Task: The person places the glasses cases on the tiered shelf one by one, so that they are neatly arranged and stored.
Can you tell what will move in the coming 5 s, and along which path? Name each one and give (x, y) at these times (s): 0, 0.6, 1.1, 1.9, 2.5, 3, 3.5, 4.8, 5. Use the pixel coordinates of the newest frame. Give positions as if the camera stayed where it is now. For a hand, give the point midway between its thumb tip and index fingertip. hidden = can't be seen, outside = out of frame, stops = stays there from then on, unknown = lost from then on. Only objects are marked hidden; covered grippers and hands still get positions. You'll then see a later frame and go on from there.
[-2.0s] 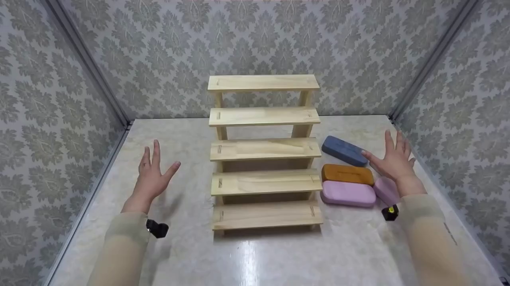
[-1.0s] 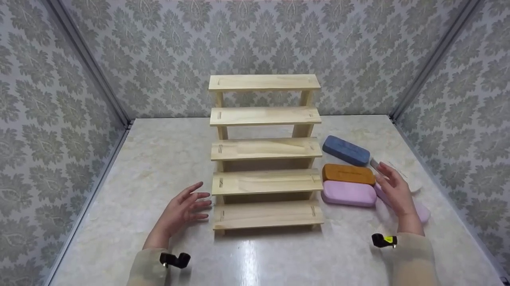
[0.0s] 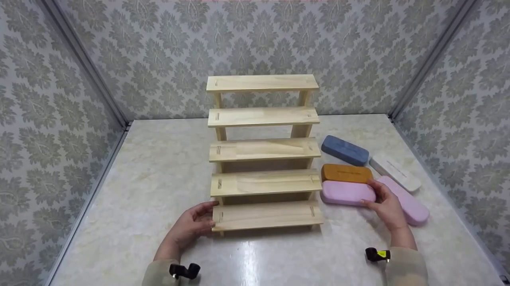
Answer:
pink glasses case: (348, 193) (347, 195) (347, 195) (354, 192) (363, 173) (363, 156) (353, 129) (281, 73) (274, 75)
right hand: (358, 187) (356, 194) (355, 196) (363, 192) (375, 175) (377, 158) (367, 132) (294, 70) (287, 71)

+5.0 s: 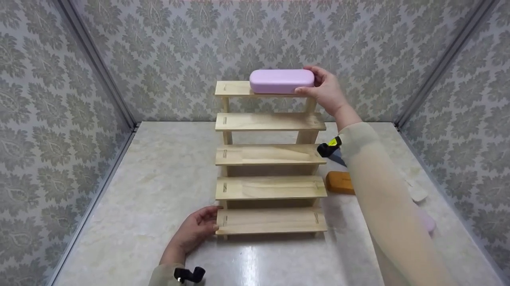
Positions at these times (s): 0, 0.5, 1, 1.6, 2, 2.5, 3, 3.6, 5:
pink glasses case: (426, 222) (426, 222) (426, 222) (426, 222) (426, 222) (426, 222) (426, 222) (426, 222) (408, 209)
right hand: (295, 78) (288, 79) (289, 79) (289, 79) (294, 80) (313, 85) (343, 106) (393, 137) (415, 211)

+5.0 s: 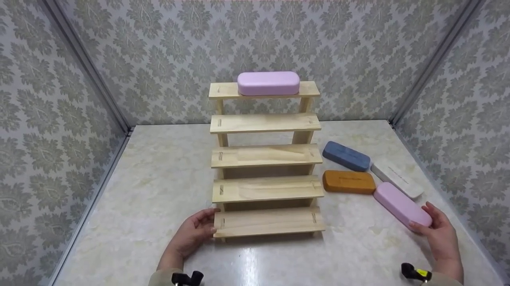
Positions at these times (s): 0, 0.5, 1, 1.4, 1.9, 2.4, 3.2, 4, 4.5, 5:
pink glasses case: (403, 207) (402, 206) (404, 206) (408, 201) (405, 185) (396, 169) (370, 139) (317, 118) (284, 114) (271, 115)
right hand: (411, 207) (410, 214) (412, 211) (417, 207) (416, 193) (408, 176) (384, 144) (332, 119) (299, 111) (285, 112)

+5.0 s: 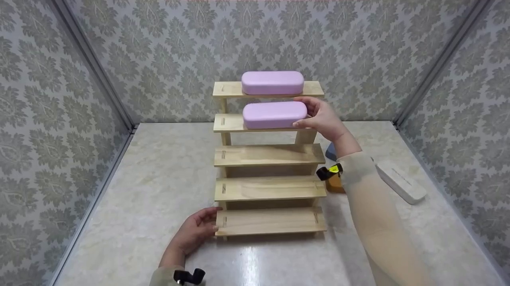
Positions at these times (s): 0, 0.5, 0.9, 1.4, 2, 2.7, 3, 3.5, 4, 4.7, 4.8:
right hand: (289, 111) (288, 114) (288, 114) (289, 113) (302, 112) (325, 116) (338, 120) (367, 134) (391, 150) (410, 172) (410, 174)

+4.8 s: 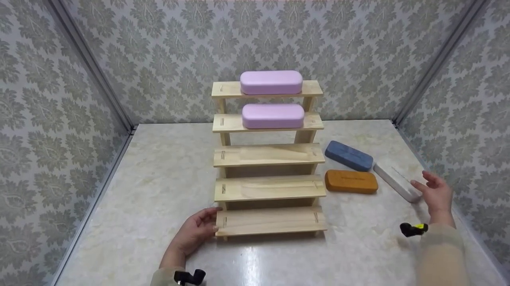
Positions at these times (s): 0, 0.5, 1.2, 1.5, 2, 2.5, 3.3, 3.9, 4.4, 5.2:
white glasses case: (399, 180) (399, 180) (399, 179) (400, 177) (405, 175) (407, 165) (397, 147) (377, 137) (343, 134) (289, 142)
right hand: (410, 173) (409, 181) (404, 185) (405, 184) (412, 181) (414, 171) (409, 154) (393, 144) (358, 139) (304, 142)

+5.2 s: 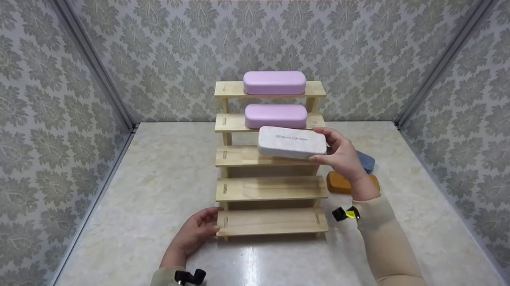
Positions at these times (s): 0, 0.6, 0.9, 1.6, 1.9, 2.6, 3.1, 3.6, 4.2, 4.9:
white glasses case: (292, 143) (277, 150) stops
right hand: (307, 143) (290, 147) (289, 146) (290, 147) (299, 146) (328, 147) (347, 151) (363, 158) (363, 171) (357, 181)

